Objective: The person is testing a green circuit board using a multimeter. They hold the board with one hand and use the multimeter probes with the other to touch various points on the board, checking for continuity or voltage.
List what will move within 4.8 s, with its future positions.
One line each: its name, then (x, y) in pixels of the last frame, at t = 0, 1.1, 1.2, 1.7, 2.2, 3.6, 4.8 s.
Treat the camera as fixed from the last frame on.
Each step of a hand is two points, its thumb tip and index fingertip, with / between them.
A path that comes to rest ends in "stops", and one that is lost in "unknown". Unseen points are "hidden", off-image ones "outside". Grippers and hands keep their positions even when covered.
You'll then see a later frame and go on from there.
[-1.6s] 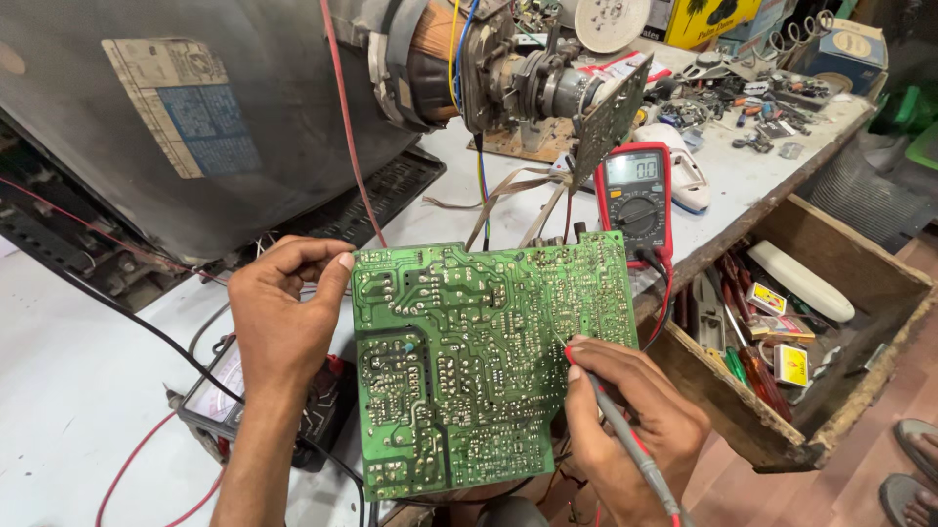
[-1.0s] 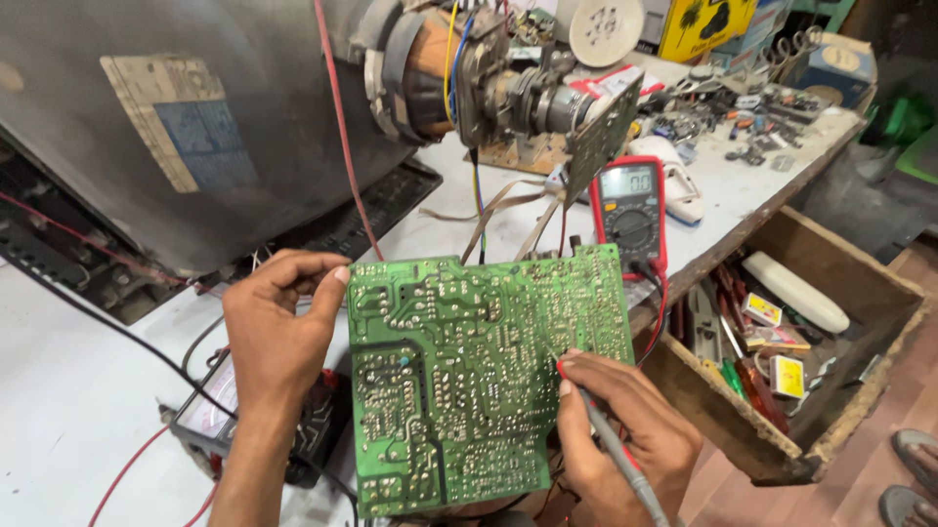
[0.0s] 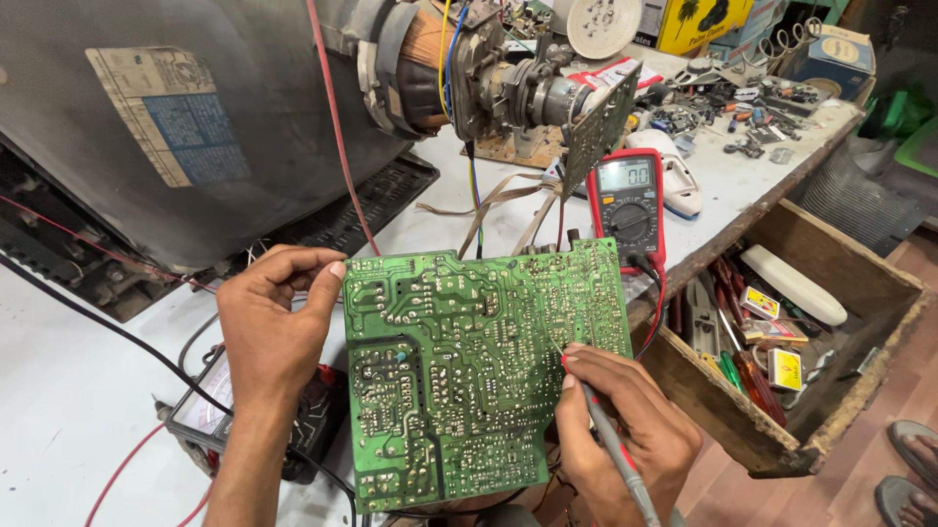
red and grey multimeter probe: (611, 439) (593, 401) (597, 397) (607, 390) (620, 384) (609, 390) (621, 389)
right hand: (572, 376)/(577, 359) (540, 341)/(548, 320) (546, 335)/(554, 317) (561, 333)/(565, 321) (566, 332)/(568, 318) (559, 343)/(563, 332) (564, 340)/(566, 331)

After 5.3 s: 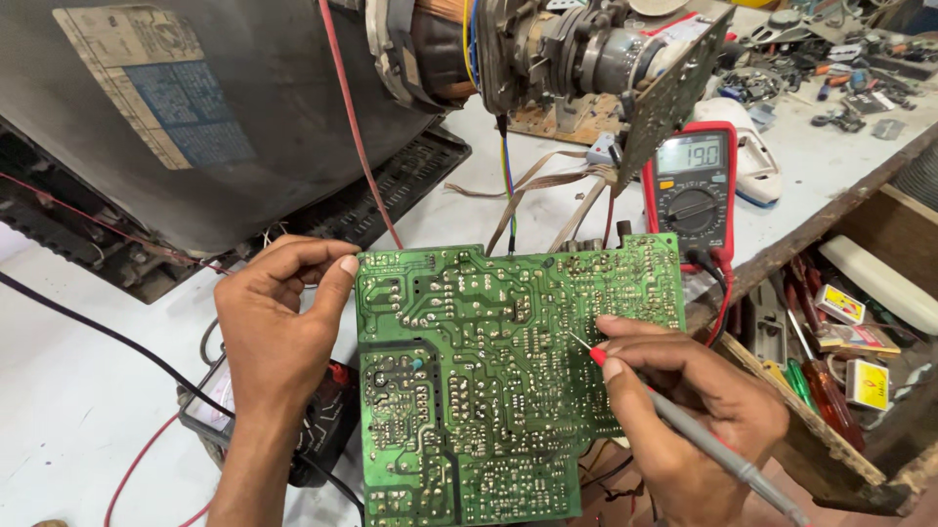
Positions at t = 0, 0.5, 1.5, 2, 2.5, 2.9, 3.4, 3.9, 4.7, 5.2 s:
red and grey multimeter probe: (686, 425) (680, 425) (665, 424) (647, 435) (657, 441) (655, 440) (654, 440) (652, 436) (649, 429) (649, 427)
right hand: (616, 364)/(617, 358) (613, 363)/(614, 357) (603, 364)/(608, 350) (597, 372)/(599, 359) (612, 375)/(615, 370) (611, 370)/(612, 363) (606, 370)/(611, 361) (602, 368)/(607, 357) (600, 363)/(607, 346) (600, 361)/(607, 345)

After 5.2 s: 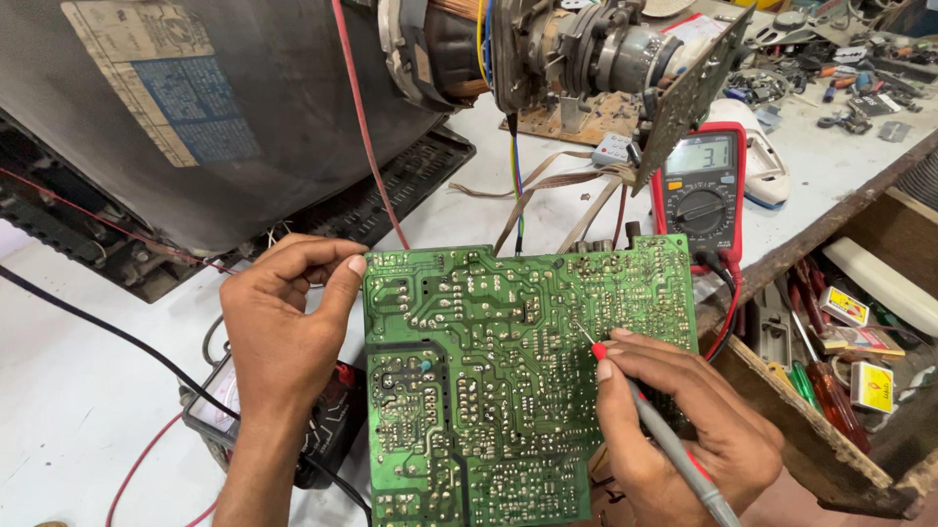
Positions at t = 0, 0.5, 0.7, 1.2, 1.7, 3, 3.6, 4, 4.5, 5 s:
red and grey multimeter probe: (661, 432) (662, 431) (663, 430) (663, 427) (648, 411) (666, 417) (657, 414) (671, 420) (681, 429) (682, 435)

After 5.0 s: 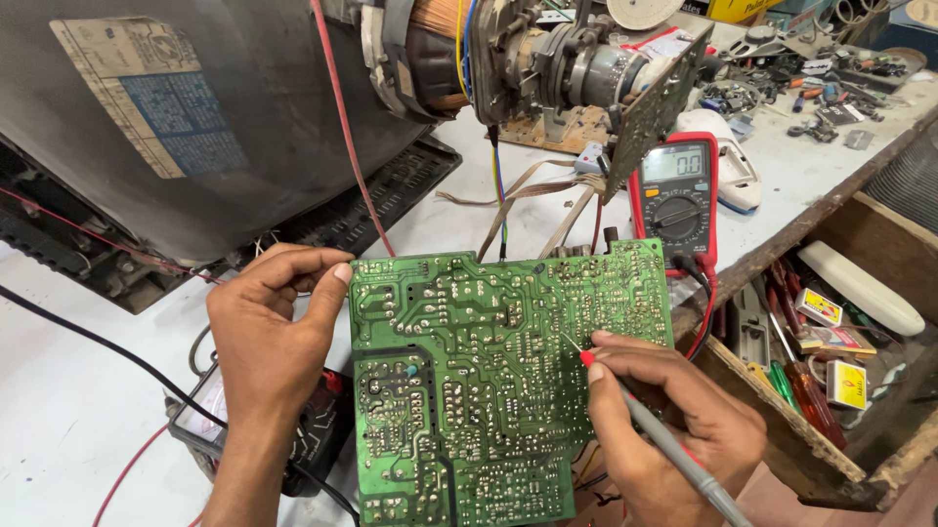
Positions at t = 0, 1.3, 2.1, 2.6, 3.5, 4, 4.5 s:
red and grey multimeter probe: (660, 435) (685, 436) (683, 446) (731, 485) outside outside outside
left hand: (344, 268)/(348, 257) (344, 271)/(347, 257) (348, 270)/(350, 255) (343, 274)/(344, 264) outside outside outside
right hand: (601, 368)/(606, 354) (616, 374)/(619, 371) (619, 378)/(620, 371) (668, 458)/(685, 425) outside outside outside

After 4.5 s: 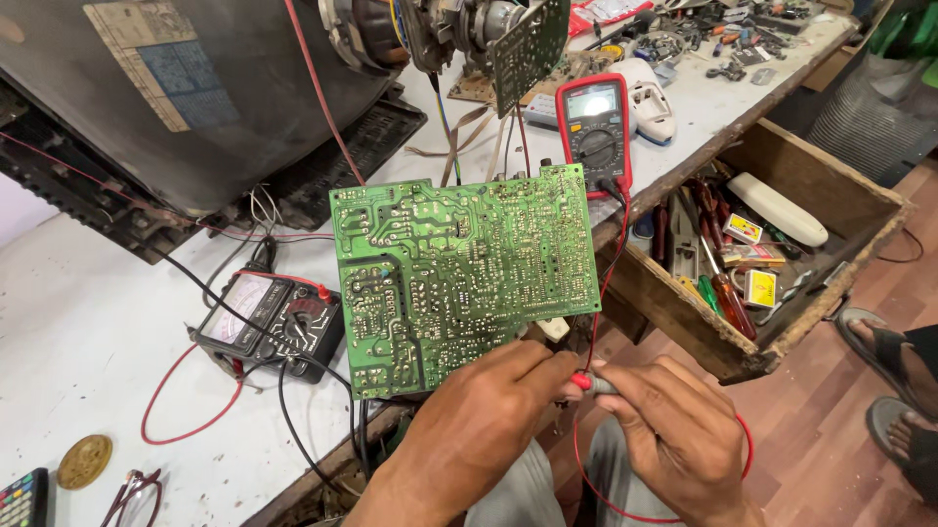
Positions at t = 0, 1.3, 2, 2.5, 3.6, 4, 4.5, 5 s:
red and grey multimeter probe: (616, 388) (564, 425) (574, 449) (578, 449) (581, 447) (584, 455) (581, 448) (573, 443)
left hand: (555, 407)/(572, 369) (514, 445)/(515, 431) (524, 475)/(522, 455) (534, 470)/(525, 450) (540, 475)/(545, 430) (539, 505)/(542, 467) (541, 506)/(539, 461) (536, 495)/(540, 451)
right hand: (598, 392)/(606, 363) (565, 439)/(568, 404) (581, 460)/(583, 430) (584, 455)/(591, 451) (585, 465)/(592, 439) (591, 468)/(591, 438) (593, 472)/(588, 445) (594, 468)/(574, 432)

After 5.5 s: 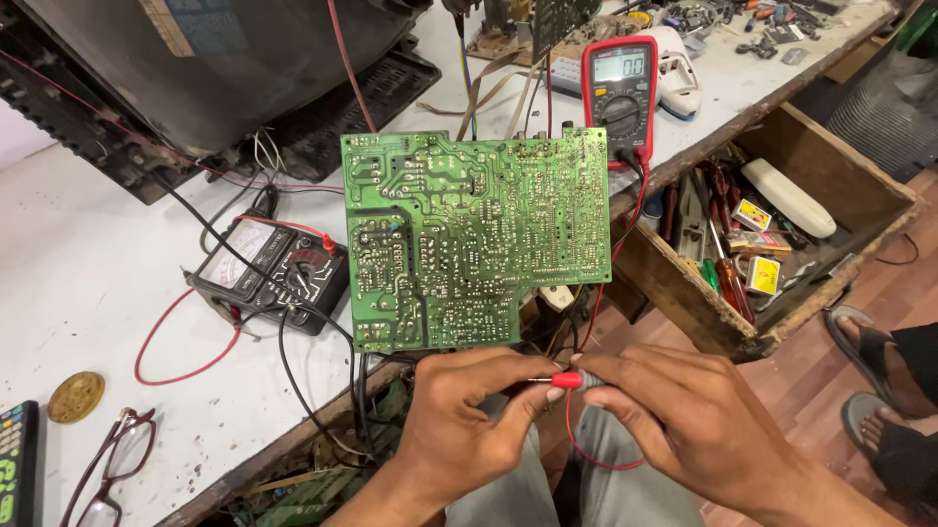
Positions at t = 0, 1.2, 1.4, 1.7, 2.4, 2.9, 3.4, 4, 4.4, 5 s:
red and grey multimeter probe: (598, 381) (666, 358) (669, 355) (671, 351) (678, 322) (612, 301) (590, 286) (575, 272) (571, 264) (545, 250)
left hand: (554, 391)/(562, 366) (540, 352)/(553, 341) (532, 343)/(543, 339) (538, 343)/(547, 341) (291, 53)/(288, 46) (325, 94)/(320, 89) (332, 109)/(327, 105) (333, 114)/(331, 110) (333, 116)/(330, 120) (330, 119)/(329, 122)
right hand: (592, 402)/(589, 362) (686, 354)/(654, 338) (692, 347)/(659, 338) (692, 346)/(661, 336) (641, 291)/(658, 274) (593, 272)/(602, 255) (571, 264)/(580, 244) (555, 251)/(561, 228) (550, 240)/(559, 217) (517, 216)/(526, 192)

